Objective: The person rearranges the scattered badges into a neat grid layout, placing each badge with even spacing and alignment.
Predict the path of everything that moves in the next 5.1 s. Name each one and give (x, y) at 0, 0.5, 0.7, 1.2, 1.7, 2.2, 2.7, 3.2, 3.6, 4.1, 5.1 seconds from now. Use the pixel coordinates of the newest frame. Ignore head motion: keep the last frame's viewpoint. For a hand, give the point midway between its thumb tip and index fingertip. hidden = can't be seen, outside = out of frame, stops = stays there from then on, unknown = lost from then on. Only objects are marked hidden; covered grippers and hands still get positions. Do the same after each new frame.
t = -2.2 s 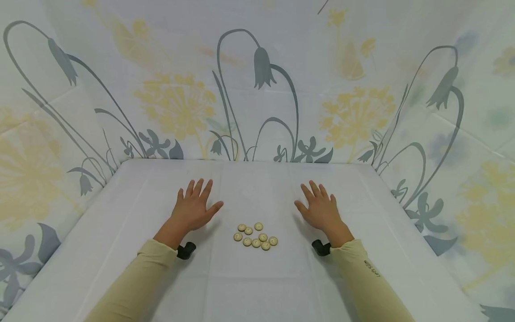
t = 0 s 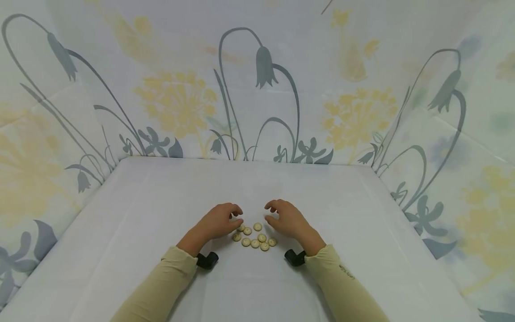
round cream badge: (257, 226) (257, 226) (257, 226) (257, 226) (257, 226) (257, 226) (258, 225) (259, 224) (264, 220) (271, 214) (281, 207)
right hand: (268, 213) (262, 219) (261, 222) (259, 225) (258, 226) (259, 226) (259, 226) (261, 224) (266, 220) (273, 214) (282, 207)

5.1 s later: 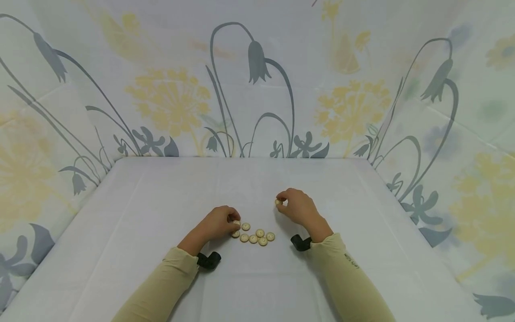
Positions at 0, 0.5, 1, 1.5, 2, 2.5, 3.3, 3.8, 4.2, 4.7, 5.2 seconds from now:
round cream badge: (278, 202) (283, 198) (290, 197) (300, 195) (308, 194) (314, 194) (318, 196) stops
right hand: (279, 203) (285, 199) (293, 197) (302, 195) (310, 193) (316, 193) (320, 194) (320, 195) (320, 193) (319, 193) (309, 192)

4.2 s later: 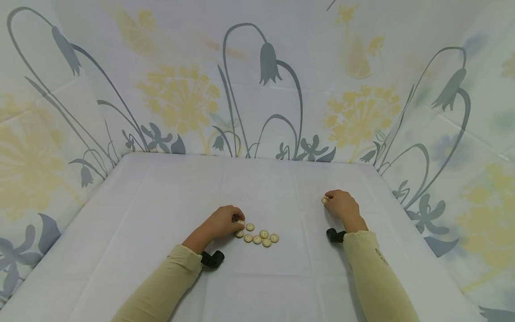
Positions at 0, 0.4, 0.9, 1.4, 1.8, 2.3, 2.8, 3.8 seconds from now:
right hand: (326, 197) (324, 196) (314, 195) (301, 200) (296, 206) (290, 213) (285, 220) (275, 236)

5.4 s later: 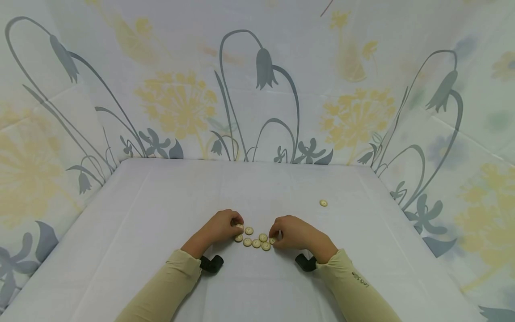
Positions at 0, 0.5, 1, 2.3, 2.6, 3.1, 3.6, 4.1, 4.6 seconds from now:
round cream badge: (272, 241) (273, 237) (276, 231) (287, 220) (290, 216) (297, 210) (303, 207) (308, 205) (312, 204)
right hand: (275, 241) (276, 238) (277, 232) (289, 220) (292, 216) (297, 211) (304, 207) (309, 205) (312, 203)

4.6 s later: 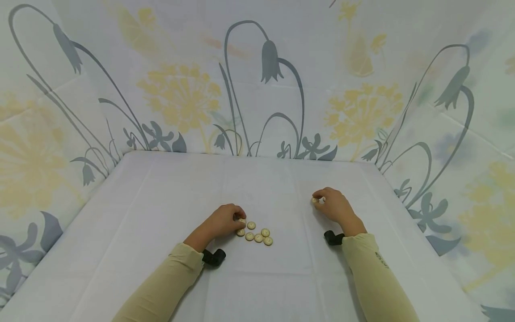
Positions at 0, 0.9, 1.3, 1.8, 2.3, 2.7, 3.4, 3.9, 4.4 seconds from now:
right hand: (315, 200) (317, 198) (317, 198) (316, 198) (316, 197) (315, 198) (307, 202) (295, 208) (285, 214)

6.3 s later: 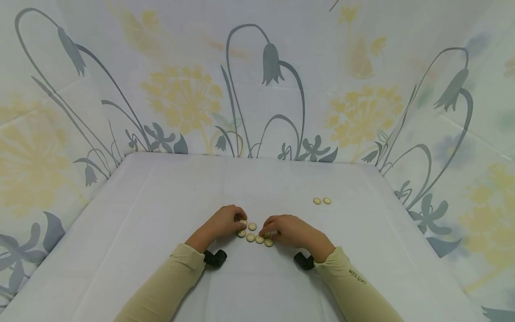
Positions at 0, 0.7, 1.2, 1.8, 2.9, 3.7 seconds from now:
round cream badge: (266, 234) (267, 234) (269, 234) (271, 232) (281, 218) (286, 214)
right hand: (269, 235) (269, 235) (270, 235) (272, 232) (282, 217) (287, 214)

